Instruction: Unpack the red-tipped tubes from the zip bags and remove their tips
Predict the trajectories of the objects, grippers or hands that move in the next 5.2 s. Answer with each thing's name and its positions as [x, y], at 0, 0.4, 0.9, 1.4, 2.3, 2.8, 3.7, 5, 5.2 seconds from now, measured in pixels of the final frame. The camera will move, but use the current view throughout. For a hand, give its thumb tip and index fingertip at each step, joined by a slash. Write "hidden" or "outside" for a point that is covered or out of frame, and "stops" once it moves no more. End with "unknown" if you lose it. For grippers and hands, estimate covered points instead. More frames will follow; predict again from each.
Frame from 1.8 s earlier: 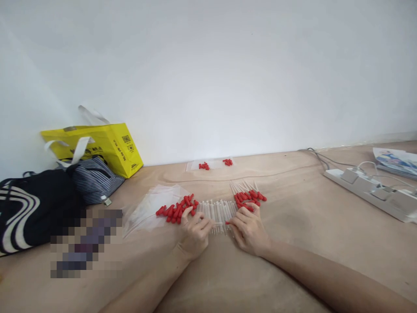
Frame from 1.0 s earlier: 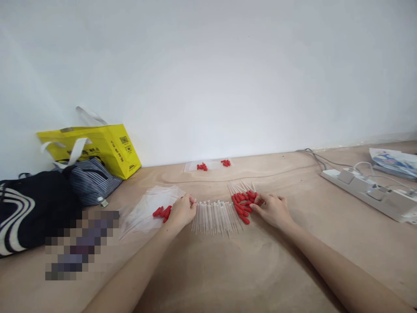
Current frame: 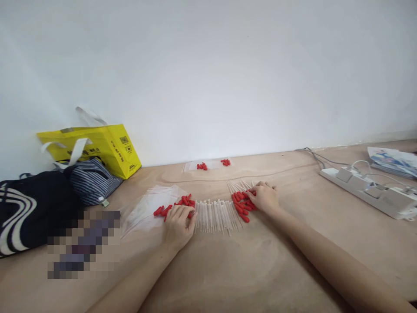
clear tube: [248, 188] [220, 200] [211, 223] [212, 226] [215, 206] hidden hidden hidden hidden
red rubber tip: [254, 193] [235, 201] [218, 223] [220, 225] [255, 198] hidden hidden hidden hidden
clear tube: hidden hidden hidden hidden hidden [246, 186] [216, 203] [197, 212] [207, 202]
red rubber tip: hidden hidden hidden hidden hidden hidden [231, 203] [244, 203] [246, 201]
left hand: [194, 213]/[194, 215] [202, 216]/[203, 208] [212, 222]/[212, 224] [212, 223]/[211, 227] [212, 205]/[215, 203] [213, 204]/[210, 204] [204, 222]/[207, 208] [196, 213]/[199, 215] [203, 203]/[207, 204]
right hand: [249, 191]/[251, 195] [238, 202]/[237, 203] [222, 223]/[219, 223] [224, 227]/[225, 229] [252, 200]/[255, 202] [252, 193]/[252, 197] [234, 202]/[234, 204] [247, 206]/[244, 206] [247, 202]/[246, 202]

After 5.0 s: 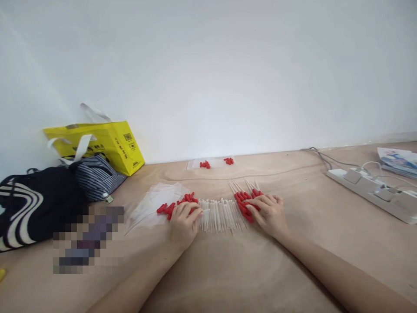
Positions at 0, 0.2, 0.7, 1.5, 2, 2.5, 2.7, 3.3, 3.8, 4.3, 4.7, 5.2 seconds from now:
clear tube: [201, 210] [210, 201] [219, 200] hidden hidden hidden hidden hidden hidden hidden hidden hidden
clear tube: hidden hidden [257, 185] [257, 185] [249, 186] [226, 199] [220, 223] [218, 226] [222, 226] [206, 214] [230, 200] [233, 212]
red rubber tip: hidden hidden hidden [259, 195] [257, 193] [238, 205] [229, 223] [227, 224] [230, 226] [256, 195] [261, 195] [263, 196]
left hand: [199, 212]/[202, 213] [206, 202]/[210, 203] [221, 202]/[220, 193] [214, 216]/[215, 213] [211, 219]/[213, 219] [215, 217]/[219, 210] [218, 220]/[224, 218] [213, 223]/[220, 225] [215, 224]/[221, 226] [207, 212]/[210, 214] [229, 203]/[230, 200] [236, 210]/[232, 199]
right hand: [251, 206]/[248, 206] [251, 202]/[250, 202] [251, 203]/[251, 203] [260, 190]/[266, 198] [251, 191]/[255, 195] [239, 204]/[239, 207] [229, 222]/[230, 225] [230, 225]/[231, 227] [234, 229]/[232, 231] [254, 197]/[253, 198] [260, 195]/[262, 197] [263, 191]/[266, 195]

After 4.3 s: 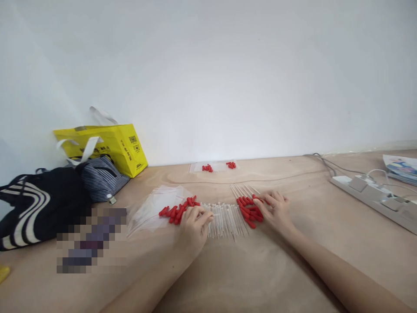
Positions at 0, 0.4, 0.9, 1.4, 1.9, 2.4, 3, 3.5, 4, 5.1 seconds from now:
clear tube: [208, 217] [232, 204] [235, 216] hidden hidden hidden hidden hidden hidden hidden
clear tube: hidden hidden [256, 189] [257, 186] [216, 231] [217, 233] [212, 228] [225, 200] [231, 209] hidden
red rubber tip: hidden hidden hidden [266, 195] [225, 231] [225, 233] [238, 220] [264, 199] [261, 203] hidden
left hand: [209, 216]/[213, 218] [231, 207]/[232, 204] [238, 215]/[234, 203] [215, 207]/[215, 202] [217, 230]/[220, 230] [213, 230]/[218, 234] [209, 226]/[212, 229] [226, 204]/[227, 200] [234, 208]/[232, 202] [215, 229]/[220, 223]
right hand: [257, 202]/[256, 203] [263, 200]/[265, 202] [266, 196]/[269, 200] [262, 193]/[263, 200] [226, 230]/[230, 232] [231, 234]/[227, 234] [242, 219]/[238, 219] [263, 198]/[265, 202] [260, 201]/[261, 205] [253, 195]/[260, 201]

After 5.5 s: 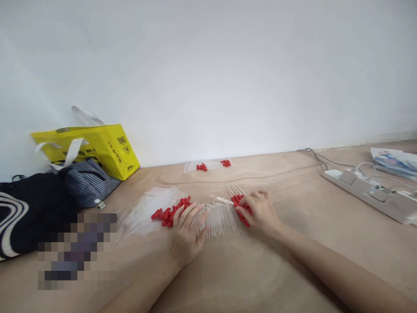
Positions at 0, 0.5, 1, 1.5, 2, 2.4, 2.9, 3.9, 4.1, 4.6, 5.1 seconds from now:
clear tube: [223, 201] [217, 229] [218, 231] [203, 219] [222, 202] [226, 210] hidden hidden hidden hidden hidden
red rubber tip: [237, 205] [225, 229] [226, 231] [244, 207] [257, 198] [258, 199] hidden hidden hidden hidden hidden
clear tube: hidden hidden hidden hidden hidden hidden [242, 190] [242, 178] [239, 183] [228, 216] [224, 230]
red rubber tip: hidden hidden hidden hidden hidden hidden [251, 197] [247, 190] [239, 198] [218, 220] [216, 230]
left hand: [208, 224]/[210, 213] [215, 229]/[218, 231] [213, 230]/[218, 233] [204, 220]/[207, 223] [224, 205]/[224, 209] [229, 207]/[226, 206] [223, 211]/[223, 205] [209, 223]/[211, 222] [214, 222]/[216, 219] [217, 221]/[219, 220] [216, 228]/[213, 231]
right hand: [239, 204]/[241, 207] [229, 228]/[225, 226] [234, 231]/[230, 232] [244, 210]/[239, 211] [256, 197]/[255, 199] [259, 199]/[261, 202] [255, 192]/[258, 196] [241, 182]/[245, 187] [237, 189]/[239, 188] [232, 218]/[232, 217] [230, 228]/[228, 229]

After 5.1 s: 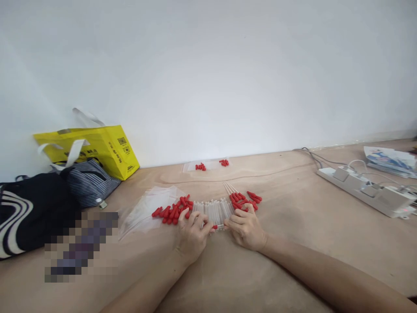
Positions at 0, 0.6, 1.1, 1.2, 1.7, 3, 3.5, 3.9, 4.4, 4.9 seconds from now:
clear tube: [222, 226] [220, 227] [235, 212] [234, 210] [231, 215] hidden hidden hidden hidden hidden
red rubber tip: [214, 227] [213, 228] [190, 217] [181, 208] [169, 204] hidden hidden hidden hidden hidden
clear tube: hidden hidden hidden hidden [233, 189] [233, 186] [226, 191] [221, 215] [219, 228] [231, 212]
red rubber tip: hidden hidden hidden hidden [241, 196] [241, 197] [224, 205] [211, 219] [213, 228] [185, 213]
left hand: [214, 224]/[211, 227] [210, 226]/[211, 229] [188, 218]/[192, 217] [178, 211]/[182, 208] [172, 205]/[170, 203] [168, 210]/[170, 210] [197, 220]/[200, 216] [213, 221]/[215, 219] [211, 227]/[214, 229] [181, 218]/[185, 210]
right hand: [227, 224]/[226, 225] [227, 227]/[226, 227] [238, 212]/[233, 212] [238, 208]/[231, 204] [234, 213]/[233, 215] [233, 189]/[236, 187] [227, 195]/[225, 196] [224, 213]/[226, 215] [222, 227]/[221, 227] [236, 214]/[226, 210]

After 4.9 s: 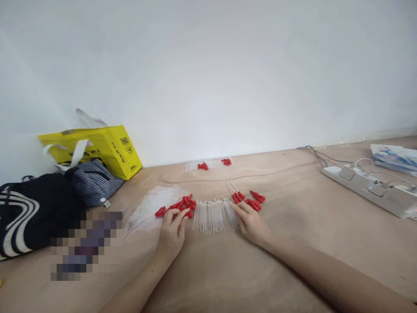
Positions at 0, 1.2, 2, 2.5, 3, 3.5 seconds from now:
clear tube: [234, 211] [227, 226] [227, 226] hidden hidden hidden
red rubber tip: [188, 212] [158, 212] hidden hidden hidden hidden
clear tube: [233, 187] [233, 187] [244, 184] [248, 197] [224, 226] [222, 230]
red rubber tip: [241, 196] [241, 196] [247, 188] [242, 201] [215, 229] [215, 229]
left hand: [185, 218]/[189, 210] [164, 207]/[163, 205] [235, 248]/[222, 237] [229, 225]/[222, 226] [216, 227]/[218, 229] [214, 228]/[215, 231]
right hand: [239, 214]/[229, 209] [241, 189]/[239, 189] [244, 184]/[241, 180] [247, 197]/[246, 196] [229, 224]/[230, 226] [226, 229]/[223, 231]

